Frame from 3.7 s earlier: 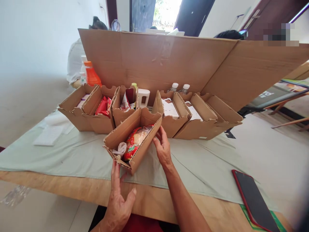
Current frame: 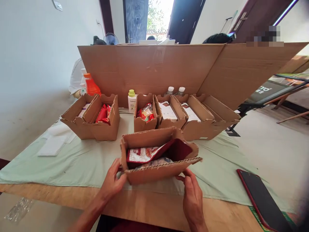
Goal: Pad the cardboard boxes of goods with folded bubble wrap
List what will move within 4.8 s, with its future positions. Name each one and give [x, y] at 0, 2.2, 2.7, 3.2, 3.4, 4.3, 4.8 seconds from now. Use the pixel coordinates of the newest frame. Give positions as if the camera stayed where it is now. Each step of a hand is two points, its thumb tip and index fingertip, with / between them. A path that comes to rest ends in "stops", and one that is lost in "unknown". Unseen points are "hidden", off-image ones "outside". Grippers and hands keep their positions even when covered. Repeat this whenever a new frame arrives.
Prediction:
cardboard box with maroon and white pouch: [157, 158] [167, 142] stops
bubble wrap strip: hidden [53, 127] [58, 124] [66, 163] [115, 184] [152, 188] [166, 191]
left hand: [126, 175]/[127, 166] [83, 153]/[85, 151] [61, 127]/[61, 122] [74, 162]/[82, 158] [113, 173]/[129, 172] [131, 182]/[135, 172] [129, 183]/[131, 179]

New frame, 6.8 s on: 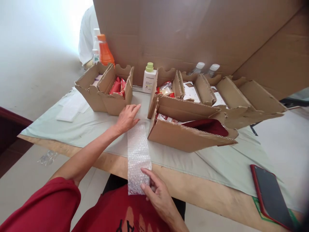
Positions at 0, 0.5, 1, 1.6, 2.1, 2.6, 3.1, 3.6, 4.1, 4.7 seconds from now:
bubble wrap strip: [139, 157] [136, 139] [135, 136] [132, 140] [131, 143] [131, 147] [129, 143] [143, 167] [158, 150] [175, 130]
left hand: [136, 118]/[138, 108] [121, 167]/[129, 152] [124, 148]/[127, 138] [125, 152]/[128, 146] [124, 157]/[128, 149] [125, 157]/[128, 147] [119, 152]/[119, 146] [137, 168]/[139, 153] [164, 130]/[177, 121] [166, 132]/[174, 135]
right hand: [142, 183]/[140, 169] [150, 162]/[143, 155] [144, 163]/[138, 154] [145, 157]/[141, 151] [141, 158]/[137, 152] [140, 156]/[136, 152] [137, 149]/[133, 144] [148, 180]/[146, 173] unknown

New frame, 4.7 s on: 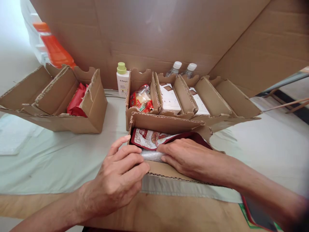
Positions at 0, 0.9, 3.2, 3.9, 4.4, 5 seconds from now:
cardboard box with maroon and white pouch: [169, 148] [170, 147] [110, 135] [107, 113] [109, 100] [109, 100]
bubble wrap strip: [152, 156] [165, 156] [100, 139] [101, 115] [103, 95] [103, 95]
left hand: [137, 168]/[148, 171] [116, 165]/[112, 140] [81, 155]/[92, 136] [97, 146]/[89, 141] [119, 140]/[108, 124] [63, 179]/[66, 169]
right hand: [163, 155]/[165, 160] [253, 180]/[247, 166] [119, 180]/[128, 156] [122, 166]/[124, 149] [126, 163]/[125, 151] [77, 119]/[73, 111]

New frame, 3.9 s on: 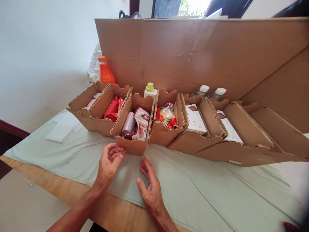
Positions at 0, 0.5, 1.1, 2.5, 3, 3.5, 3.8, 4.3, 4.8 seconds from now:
cardboard box with maroon and white pouch: [135, 124] [137, 113] stops
cardboard box with bright red packets: [111, 110] [111, 110] [112, 110] [196, 167] [190, 165] stops
bubble wrap strip: [128, 124] [132, 108] stops
bubble wrap strip: [61, 130] [61, 130] [61, 130] [61, 130] [56, 132] [72, 151] [108, 180] [111, 176] [164, 204]
left hand: [123, 151]/[116, 144] [141, 150]/[132, 133] [91, 172]/[94, 165] [146, 180]/[142, 150] [57, 144]/[61, 136] [86, 165]/[89, 164] [130, 230]/[136, 201] [97, 161]/[98, 161] [117, 180]/[117, 163]
right hand: [139, 177]/[143, 160] [143, 174]/[143, 162] [112, 124]/[110, 118] [208, 197]/[224, 185] unknown

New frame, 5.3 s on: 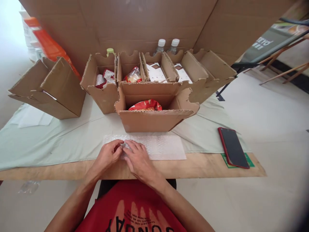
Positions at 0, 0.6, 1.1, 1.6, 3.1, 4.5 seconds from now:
bubble wrap strip: [147, 147] [140, 147] [119, 156] [104, 150] [92, 143] [106, 155]
left hand: [122, 147]/[124, 144] [106, 146]/[102, 141] [88, 133]/[88, 127] [97, 178]/[109, 156] [106, 162]/[105, 151] [111, 157]/[112, 152]
right hand: [127, 156]/[122, 150] [177, 142]/[180, 136] [155, 168]/[158, 152] [129, 170]/[126, 164] [120, 157]/[113, 156] [125, 157]/[124, 157]

